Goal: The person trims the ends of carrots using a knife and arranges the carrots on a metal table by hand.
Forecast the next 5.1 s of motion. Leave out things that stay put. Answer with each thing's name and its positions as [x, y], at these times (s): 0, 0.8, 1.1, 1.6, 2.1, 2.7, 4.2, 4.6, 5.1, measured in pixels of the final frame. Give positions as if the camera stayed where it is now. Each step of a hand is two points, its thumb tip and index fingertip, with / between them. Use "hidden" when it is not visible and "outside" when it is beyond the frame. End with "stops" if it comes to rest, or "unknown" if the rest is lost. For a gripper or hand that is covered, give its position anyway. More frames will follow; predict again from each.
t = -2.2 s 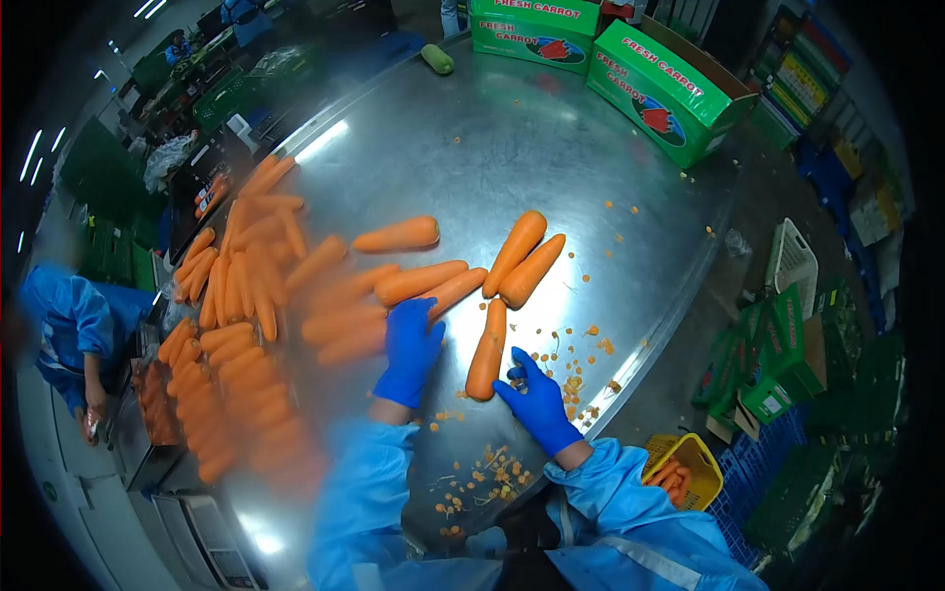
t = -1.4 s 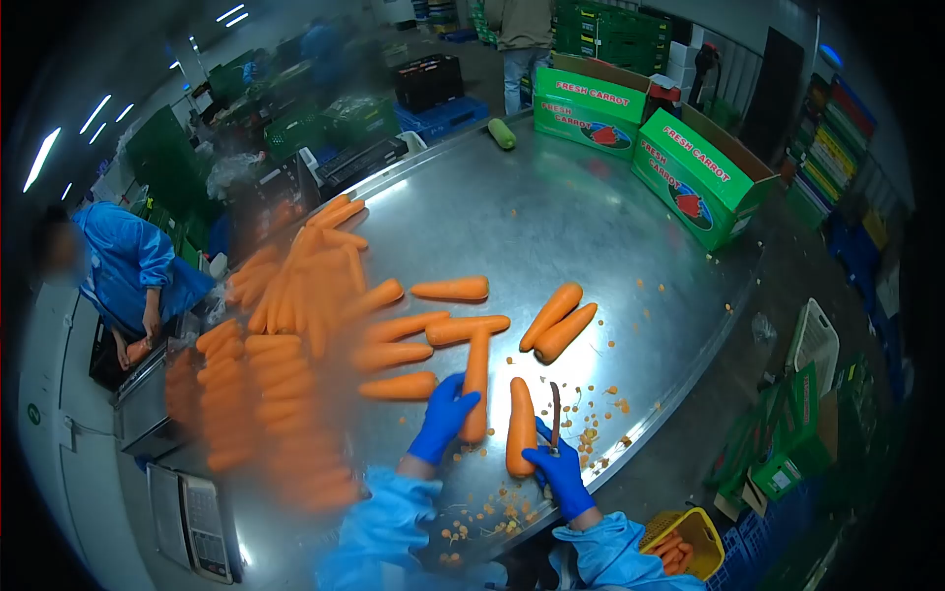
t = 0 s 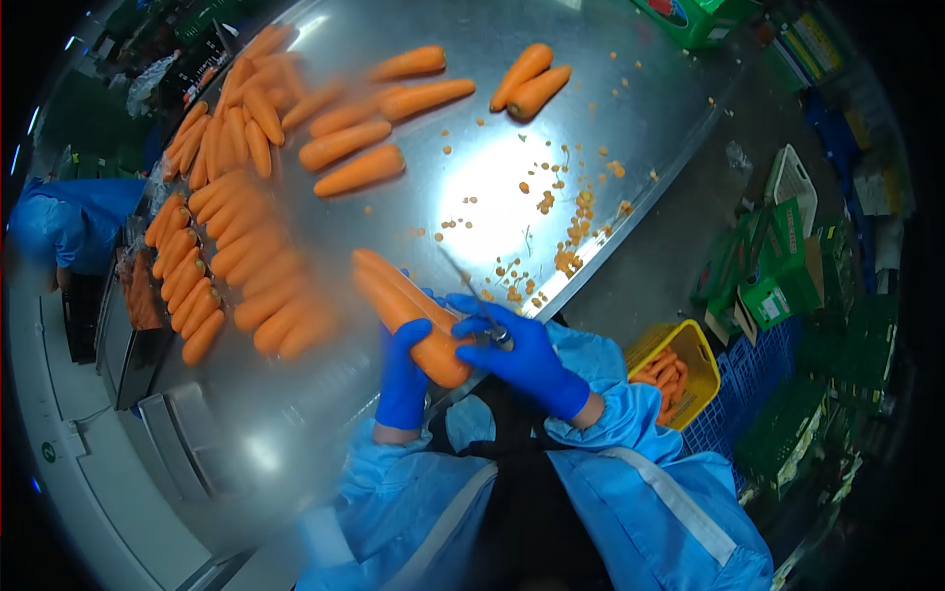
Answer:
curved knife: [475, 295] [468, 353] [535, 290] [455, 353] [503, 254] [408, 307] [438, 316] [450, 307] [448, 304]
thick carrot: [416, 298] [392, 329] [377, 348] [429, 349] [404, 350] [353, 352] [290, 390] [257, 402] [200, 330]
tapered carrot: [409, 325] [413, 361] [406, 380] [443, 385] [372, 383] [341, 386] [298, 413] [259, 431] [210, 352]
clear plastic tray: [307, 405] [307, 405] [307, 405] [307, 405] [307, 405] [307, 405] [295, 400] [261, 414] [206, 341]
left hand: [426, 326]/[404, 281] [435, 362]/[376, 311] [435, 374]/[367, 324] [464, 385]/[409, 327] [334, 359]/[387, 292] [312, 352]/[337, 307] [306, 409]/[279, 381] [278, 421]/[246, 417] [224, 351]/[199, 344]
right hand: [462, 352]/[458, 303] [517, 356]/[513, 338] [551, 324]/[549, 311] [503, 350]/[501, 333] [493, 305]/[489, 306] [396, 368]/[398, 335] [441, 347]/[433, 336] [455, 341]/[445, 333] [454, 338]/[446, 328]

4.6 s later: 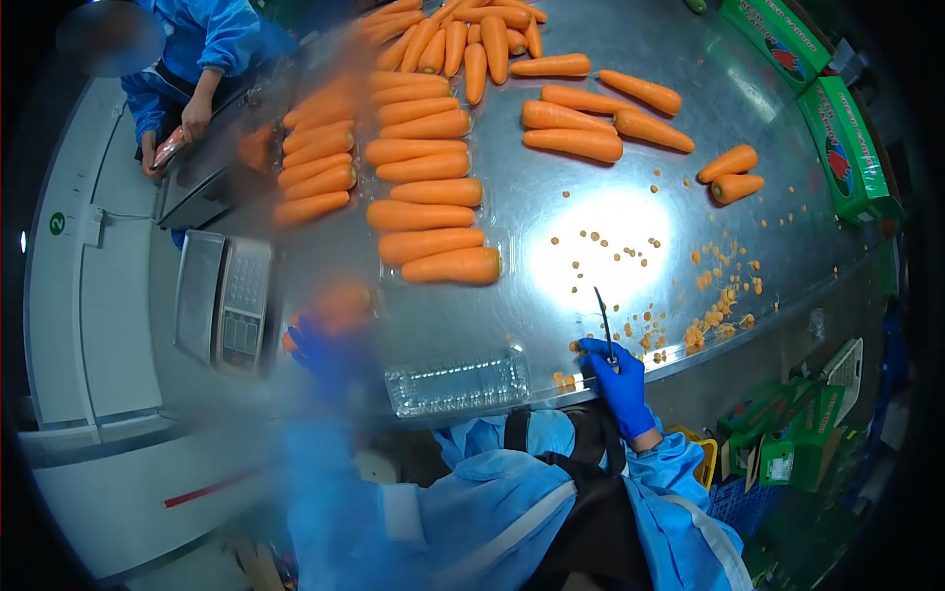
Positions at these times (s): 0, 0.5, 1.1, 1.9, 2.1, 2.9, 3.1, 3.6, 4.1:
thick carrot: [337, 303] [313, 201] [311, 221] stops
tapered carrot: [317, 331] [308, 227] [300, 245] stops
clear plastic tray: [332, 316] [314, 215] [308, 234] stops
clear plastic tray: hidden hidden [467, 385] [480, 386] [475, 383] [468, 381] [477, 382] [470, 388] [415, 350]
left hand: [342, 332]/[311, 311] [323, 234]/[300, 212] [461, 371]/[456, 353] [462, 377]/[463, 360] [450, 370]/[453, 356] [449, 364]/[451, 346] [454, 373]/[452, 358] [454, 371]/[451, 363] [417, 342]/[415, 332]

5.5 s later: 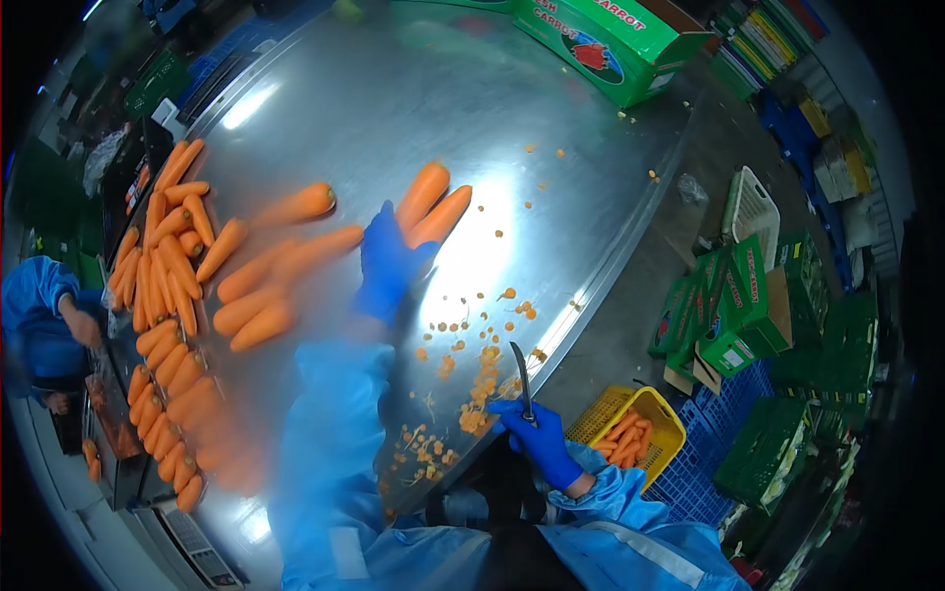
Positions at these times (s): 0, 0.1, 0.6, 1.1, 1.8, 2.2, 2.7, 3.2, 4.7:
curved knife: [523, 381] [525, 369] [513, 357] [439, 457] [406, 416] [391, 395] [255, 324] [345, 450] [369, 536]
thick carrot: [421, 197] [424, 192] [412, 289] [379, 441] hidden hidden hidden hidden hidden
tapered carrot: [440, 219] [447, 212] [386, 312] [356, 491] [370, 504] [338, 494] [288, 472] [289, 454] [358, 558]
thick carrot: [263, 327] [263, 327] [263, 327] [263, 327] [263, 327] [263, 327] [258, 334] [321, 452] [350, 521]
left hand: [431, 245]/[389, 204] [459, 237]/[408, 186] [386, 331]/[416, 290] [356, 521]/[390, 446] [346, 510]/[387, 479] [331, 503]/[347, 470] [264, 472]/[286, 446] [275, 454]/[286, 429] [382, 554]/[329, 515]
right hand: [506, 414]/[496, 406] [509, 405]/[499, 397] [491, 399]/[484, 381] [414, 507]/[417, 469] [628, 482]/[616, 471] [390, 431]/[388, 406] [283, 342]/[261, 302] [338, 502]/[334, 456] [409, 541]/[400, 531]

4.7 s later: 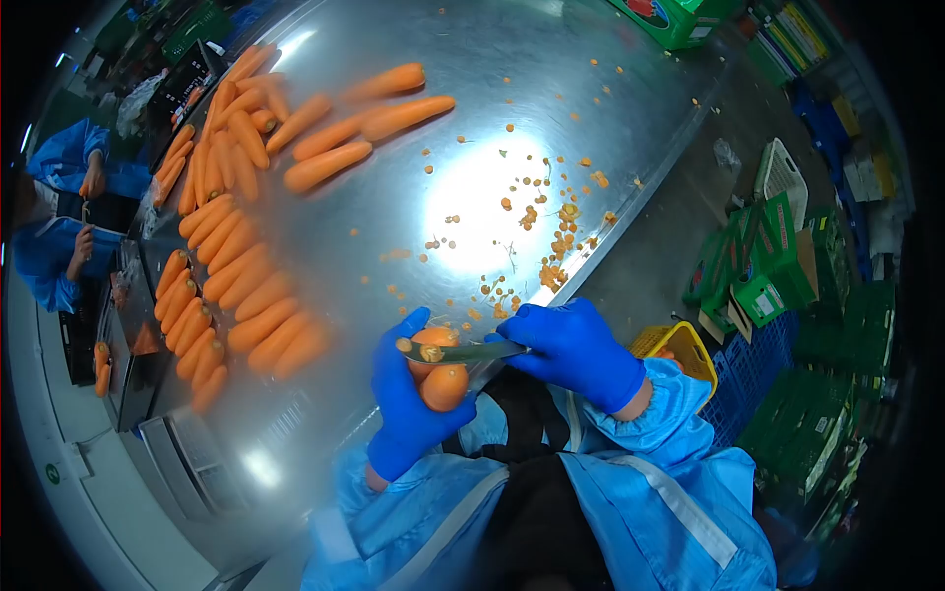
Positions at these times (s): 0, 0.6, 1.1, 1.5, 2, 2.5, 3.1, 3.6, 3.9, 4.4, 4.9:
curved knife: [462, 352] [522, 254] [465, 332] [361, 346] [283, 399] [318, 398] [410, 347] [426, 370] [416, 352] [433, 352] [441, 360]
tapered carrot: [443, 386] [392, 392] [372, 398] [265, 438] [289, 435] [286, 446] [231, 424] stops
thick carrot: [434, 344] [417, 344] [392, 357] [342, 384] [269, 412] [281, 428] [229, 396] stops
clear plastic tray: [286, 421] [286, 421] [286, 421] [286, 421] [286, 421] [280, 438] [229, 411] stops
clear plastic tray: hidden hidden hidden [371, 437] [371, 437] [371, 437] [371, 437] [371, 437] [377, 428] [344, 435] [302, 427]
left hand: [470, 385]/[420, 316] [343, 349]/[400, 285] [333, 402]/[360, 312] [261, 436]/[257, 431] [299, 449]/[274, 429] [286, 456]/[248, 442] [245, 412]/[212, 397] [347, 438]/[333, 421] [344, 436]/[335, 426] [334, 438]/[324, 424] [278, 436]/[273, 428]
right hand: [510, 357]/[504, 338] [502, 306]/[491, 300] [443, 383]/[433, 353] [359, 405]/[359, 372] [276, 422]/[261, 392] [309, 415]/[301, 400] [415, 388]/[410, 375] [416, 389]/[408, 372] [429, 388]/[420, 371] [441, 385]/[431, 368] [437, 381]/[431, 365]

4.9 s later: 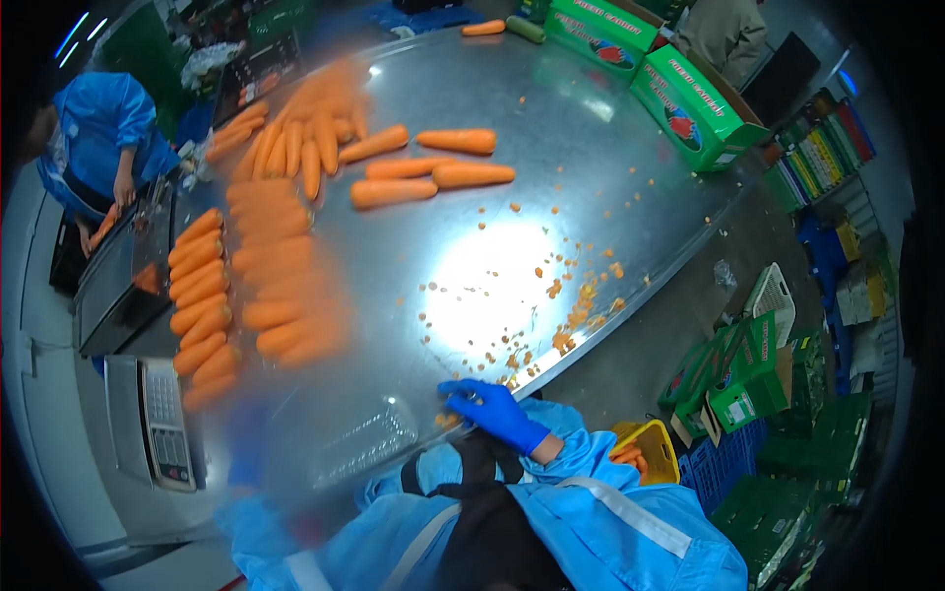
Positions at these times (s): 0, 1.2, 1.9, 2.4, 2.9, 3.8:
curved knife: [461, 386] [487, 170] [614, 286] [684, 368] [515, 330] [525, 335]
tapered carrot: [472, 174] [469, 183] [702, 359] hidden hidden hidden
plump carrot: [391, 192] [391, 192] [401, 198] [364, 228] [161, 402] [132, 426]
left hand: [262, 420]/[260, 410] [413, 229]/[415, 209] [398, 209]/[404, 182] [340, 221]/[367, 212] [178, 405]/[162, 400] [106, 432]/[115, 444]
right hand: [453, 402]/[448, 389] [501, 191]/[501, 176] [697, 377]/[683, 378] [667, 369]/[663, 365] [501, 361]/[498, 349] [502, 357]/[496, 355]

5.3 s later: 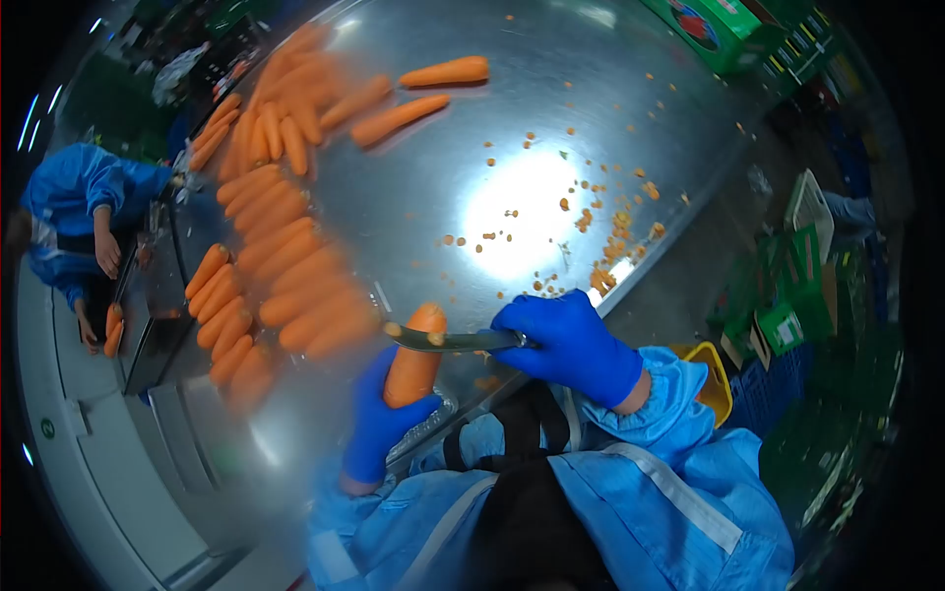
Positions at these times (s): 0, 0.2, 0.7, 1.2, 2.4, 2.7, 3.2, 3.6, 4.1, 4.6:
curved knife: [458, 340] [484, 334] [531, 282] [480, 301] [546, 285] [545, 299] [541, 256] [502, 301] [469, 312] [417, 360]
plump carrot: [415, 358] [438, 364] [430, 373] [400, 338] hidden hidden hidden [316, 421] stops
long slender carrot: [399, 120] [399, 120] [399, 120] [399, 120] [399, 120] [410, 113] [441, 266] [447, 337] [399, 346] [411, 412]
left hand: [438, 401]/[413, 351] [458, 404]/[429, 347] [456, 420]/[436, 355] [358, 334]/[397, 302] [315, 226]/[304, 199] [396, 118]/[393, 89] [447, 273]/[434, 244] [457, 362]/[439, 316] [402, 377]/[402, 320] [394, 442]/[439, 418]
right hand: [498, 353]/[504, 333] [524, 349]/[534, 332] [539, 311]/[541, 314] [499, 326]/[505, 310] [542, 308]/[539, 309] [542, 311]/[545, 307] [549, 273]/[551, 263] [535, 315]/[533, 295] [470, 363]/[459, 343] [457, 366]/[458, 348]

